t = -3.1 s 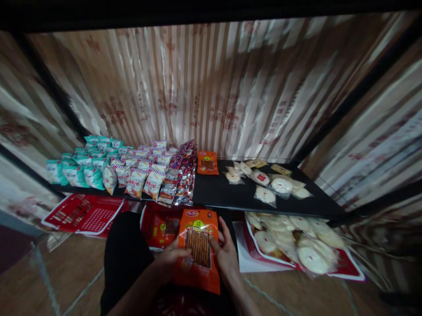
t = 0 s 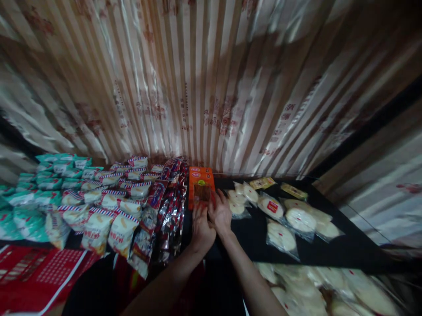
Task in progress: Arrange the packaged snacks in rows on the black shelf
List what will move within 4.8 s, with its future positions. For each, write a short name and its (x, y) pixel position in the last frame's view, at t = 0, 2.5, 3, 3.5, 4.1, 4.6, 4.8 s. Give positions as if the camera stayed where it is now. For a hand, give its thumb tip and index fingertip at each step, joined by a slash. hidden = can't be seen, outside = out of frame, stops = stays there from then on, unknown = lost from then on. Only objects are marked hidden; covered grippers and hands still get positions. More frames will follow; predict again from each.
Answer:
orange snack stick packet: hidden hidden hidden outside (212, 292) (218, 279) (218, 261)

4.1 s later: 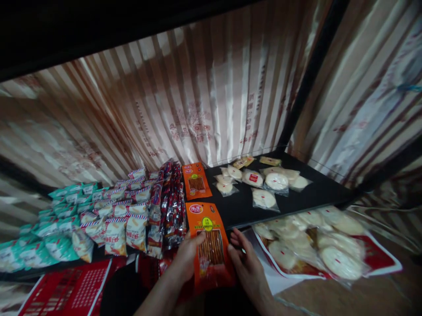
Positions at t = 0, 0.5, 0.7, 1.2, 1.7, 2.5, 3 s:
orange snack stick packet: (210, 246) (213, 243) (212, 232) (205, 203) (200, 193) stops
left hand: (209, 233)/(206, 228) (210, 224)/(209, 222) (208, 216)/(205, 209) (201, 202)/(190, 192) (196, 196)/(193, 191) (200, 198)/(196, 187) (200, 198)/(196, 187)
right hand: (229, 245)/(232, 231) (222, 222)/(225, 216) (218, 214)/(220, 207) (210, 190)/(211, 183) (207, 183)/(206, 179) (205, 183)/(205, 182) (202, 183)/(204, 182)

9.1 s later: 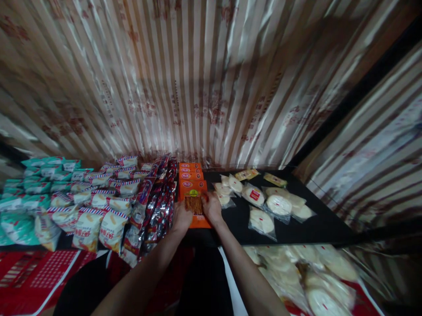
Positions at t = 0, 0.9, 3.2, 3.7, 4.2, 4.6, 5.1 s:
orange snack stick packet: hidden hidden hidden hidden (160, 272) (153, 309) outside

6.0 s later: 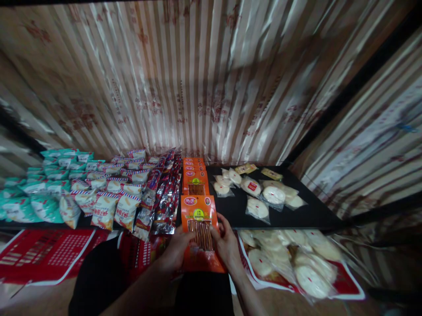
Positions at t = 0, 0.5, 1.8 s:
orange snack stick packet: (200, 233) (199, 202) (196, 197)
left hand: (198, 232)/(197, 221) (192, 209)/(187, 197) (198, 213)/(197, 200)
right hand: (211, 224)/(215, 214) (209, 197)/(208, 191) (206, 192)/(207, 187)

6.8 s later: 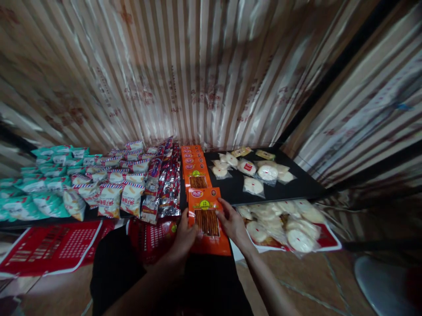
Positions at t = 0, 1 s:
orange snack stick packet: (207, 221) (199, 189)
left hand: (198, 223)/(192, 208) (195, 196)/(193, 188)
right hand: (217, 210)/(217, 198) (209, 182)/(206, 180)

